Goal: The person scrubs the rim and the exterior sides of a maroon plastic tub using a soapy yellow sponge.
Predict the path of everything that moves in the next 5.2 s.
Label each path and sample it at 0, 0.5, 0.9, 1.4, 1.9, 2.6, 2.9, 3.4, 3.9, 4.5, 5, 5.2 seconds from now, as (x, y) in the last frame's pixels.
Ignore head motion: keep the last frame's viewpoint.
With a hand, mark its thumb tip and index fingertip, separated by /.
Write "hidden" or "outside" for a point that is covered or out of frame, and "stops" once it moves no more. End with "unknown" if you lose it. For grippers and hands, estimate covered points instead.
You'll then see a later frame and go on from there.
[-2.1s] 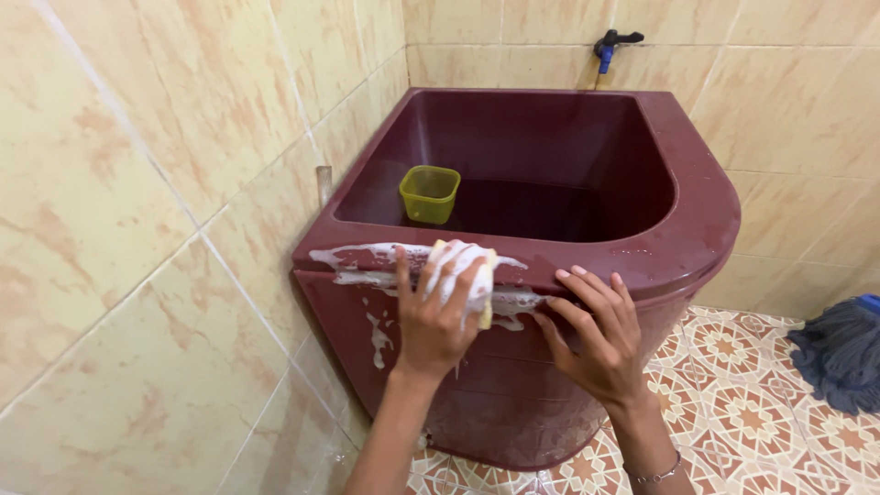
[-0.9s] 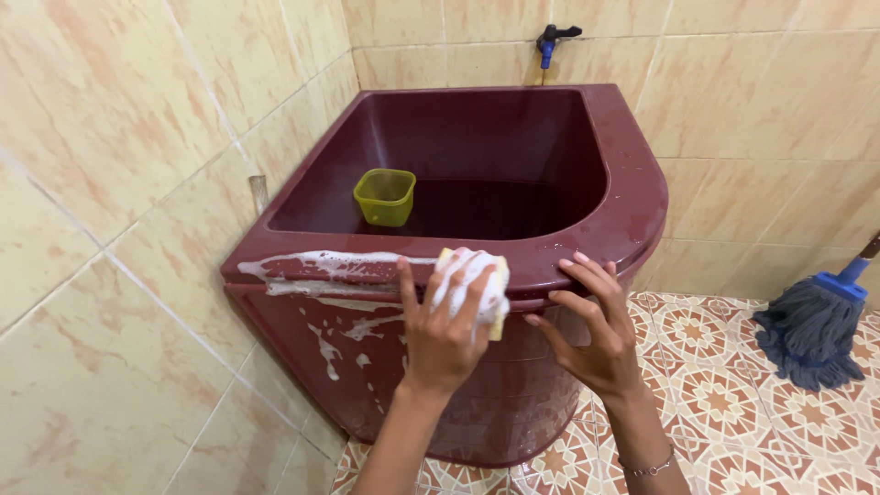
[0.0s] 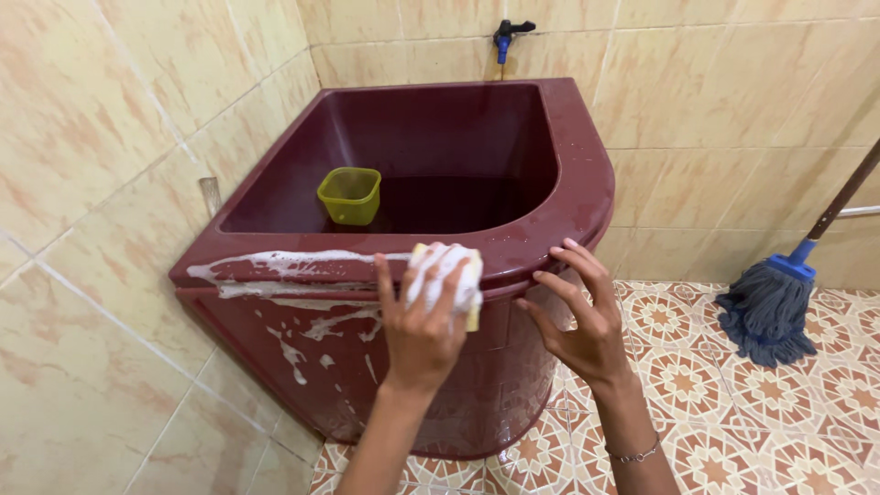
soapy yellow sponge: (447, 282) (449, 282) (464, 284) (451, 282) (426, 283) (220, 280) (197, 281) (188, 293) (204, 307) (207, 313) (253, 306) (232, 306)
left hand: (475, 282)/(466, 257) (476, 279)/(467, 257) (489, 285)/(482, 259) (480, 282)/(471, 257) (453, 283)/(447, 258) (244, 279)/(238, 248) (213, 281)/(207, 251) (208, 298)/(183, 262) (227, 319)/(175, 290) (227, 319)/(172, 293) (271, 299)/(244, 278) (251, 307)/(226, 290)
right hand: (523, 301)/(538, 273) (530, 303)/(542, 274) (534, 301)/(545, 273) (535, 295)/(549, 272) (517, 298)/(524, 277) (396, 303)/(388, 272) (347, 302)/(338, 266) stops

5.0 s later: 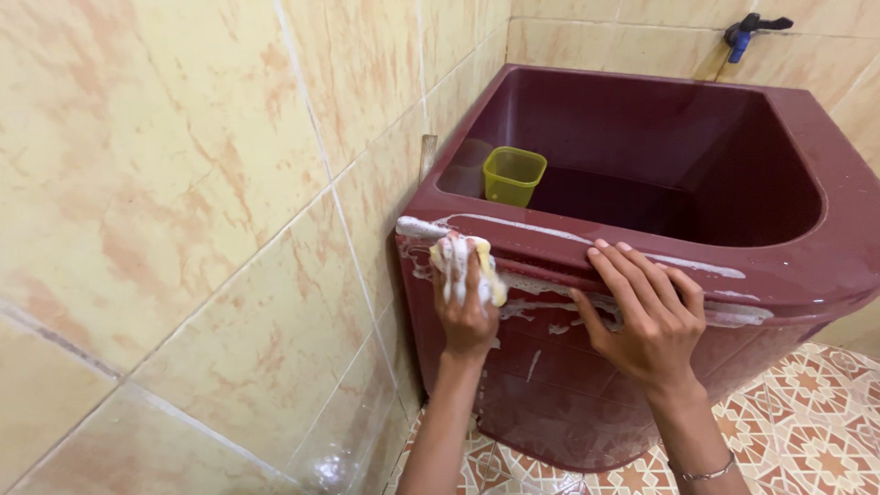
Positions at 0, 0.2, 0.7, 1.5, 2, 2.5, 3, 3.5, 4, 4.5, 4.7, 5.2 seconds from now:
soapy yellow sponge: (467, 269) (444, 264) (441, 251) (414, 249) (451, 254) (433, 228) (457, 228) (484, 195) (521, 185) (537, 190) (565, 194) (560, 200)
left hand: (482, 267)/(469, 240) (458, 270)/(446, 248) (478, 278)/(435, 231) (428, 255)/(422, 232) (468, 258)/(461, 238) (452, 237)/(447, 209) (474, 240)/(469, 206) (505, 212)/(500, 174) (541, 199)/(534, 160) (561, 204)/(553, 163) (585, 223)/(577, 177) (579, 221)/(571, 176)
right hand: (579, 285)/(595, 253) (579, 287)/(595, 255) (580, 286)/(596, 254) (582, 287)/(598, 255) (583, 287)/(599, 254) (584, 287)/(601, 252) (588, 293)/(599, 255) (590, 269)/(597, 212) (621, 258)/(619, 186) (628, 260)/(621, 195) (624, 264)/(618, 201) (670, 260)/(663, 206)

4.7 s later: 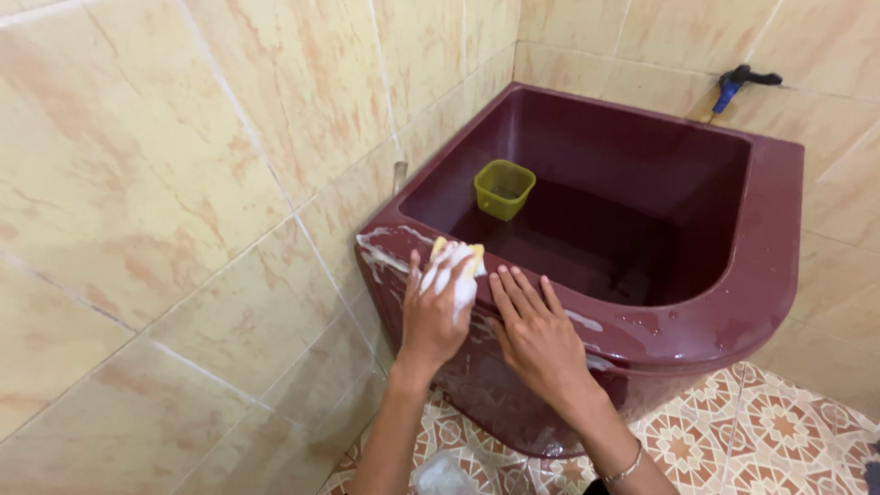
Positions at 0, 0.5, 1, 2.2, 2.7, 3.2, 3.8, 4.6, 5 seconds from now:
soapy yellow sponge: (457, 267) (453, 270) (485, 280) (552, 308) (587, 324) (609, 337) (582, 334) (536, 316) (568, 329)
left hand: (468, 290)/(468, 255) (465, 288)/(465, 253) (495, 301)/(497, 265) (563, 331)/(564, 293) (600, 345)/(607, 311) (623, 364)/(629, 329) (607, 366)/(609, 327) (557, 336)/(561, 302) (589, 353)/(594, 320)
right hand: (493, 324)/(498, 276) (515, 331)/(522, 289) (535, 338)/(547, 303) (598, 376)/(632, 334) (620, 382)/(655, 336) (627, 383)/(663, 337) (628, 383)/(667, 339) (631, 379)/(662, 339) (619, 373)/(644, 336)

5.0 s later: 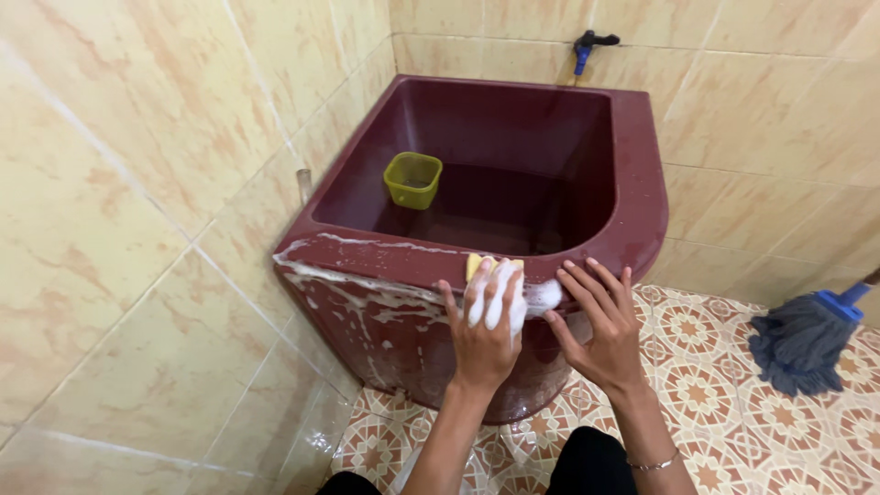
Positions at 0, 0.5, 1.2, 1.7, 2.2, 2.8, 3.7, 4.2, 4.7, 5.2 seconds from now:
soapy yellow sponge: (495, 286) (404, 279) (344, 302) (329, 299) (330, 294) (325, 284) (356, 287) (377, 421) outside (380, 484)
left hand: (518, 303)/(516, 271) (445, 291)/(445, 258) (403, 312)/(408, 268) (390, 302)/(393, 262) (392, 299)/(394, 263) (395, 294)/(392, 266) (406, 300)/(402, 284) (399, 397)/(394, 378) (390, 472)/(395, 463) (398, 429)/(397, 423)
right hand: (547, 312)/(560, 273) (506, 313)/(515, 269) (449, 313)/(460, 271) (451, 312)/(458, 270) (450, 308)/(456, 269) (453, 300)/(456, 269) (459, 302)/(453, 288) (441, 386)/(434, 378) (434, 417)/(430, 411) (430, 418)/(422, 411)

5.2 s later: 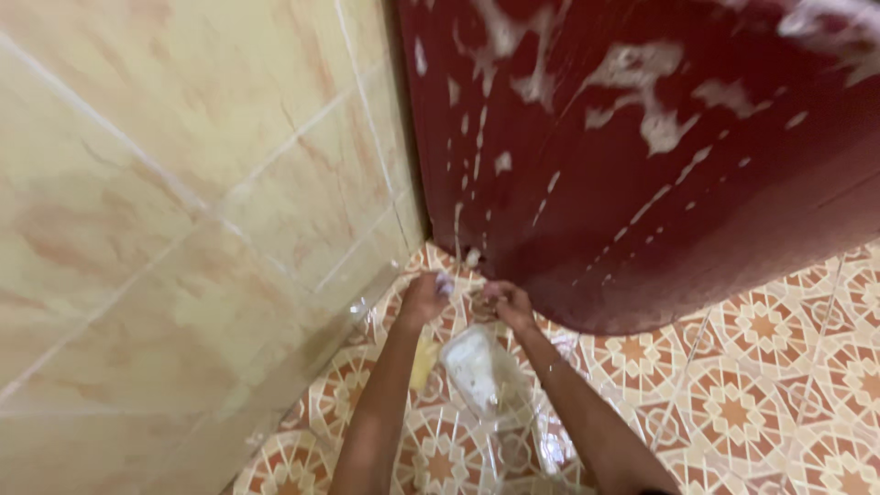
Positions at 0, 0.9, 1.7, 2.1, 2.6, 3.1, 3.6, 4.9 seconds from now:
left hand: (446, 291)/(446, 285) (463, 264)/(465, 254) (466, 266)/(466, 251) (466, 259)/(469, 245) (468, 255)/(475, 255) (473, 260)/(478, 255) (470, 255)/(469, 252) (473, 252)/(470, 249)
right hand: (490, 294)/(482, 282) (485, 292)/(477, 260) stops

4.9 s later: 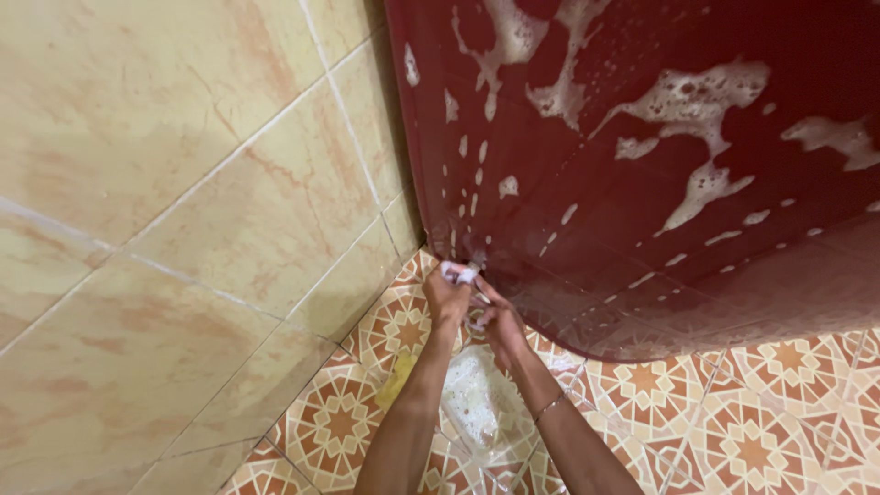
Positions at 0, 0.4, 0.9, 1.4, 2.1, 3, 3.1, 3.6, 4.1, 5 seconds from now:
soapy yellow sponge: (397, 380) (397, 380) (397, 380) (397, 380) (397, 380) (397, 380) (397, 380) (397, 380) (397, 380) (398, 418)
left hand: (468, 275)/(465, 271) (466, 277)/(466, 273) (464, 284)/(465, 277) (467, 275)/(464, 274) (465, 274)/(464, 273) (428, 263)/(453, 264) (427, 262)/(453, 263) (429, 263)/(458, 262) (412, 292)/(416, 294) (413, 392)/(399, 349)
right hand: (484, 313)/(474, 279) (489, 313)/(474, 281) (497, 305)/(477, 278) (500, 310)/(481, 279) (499, 311)/(483, 279) (507, 319)/(489, 294) (508, 320)/(489, 295) (503, 319)/(485, 295) (491, 318)/(478, 306) (490, 342)/(483, 323)

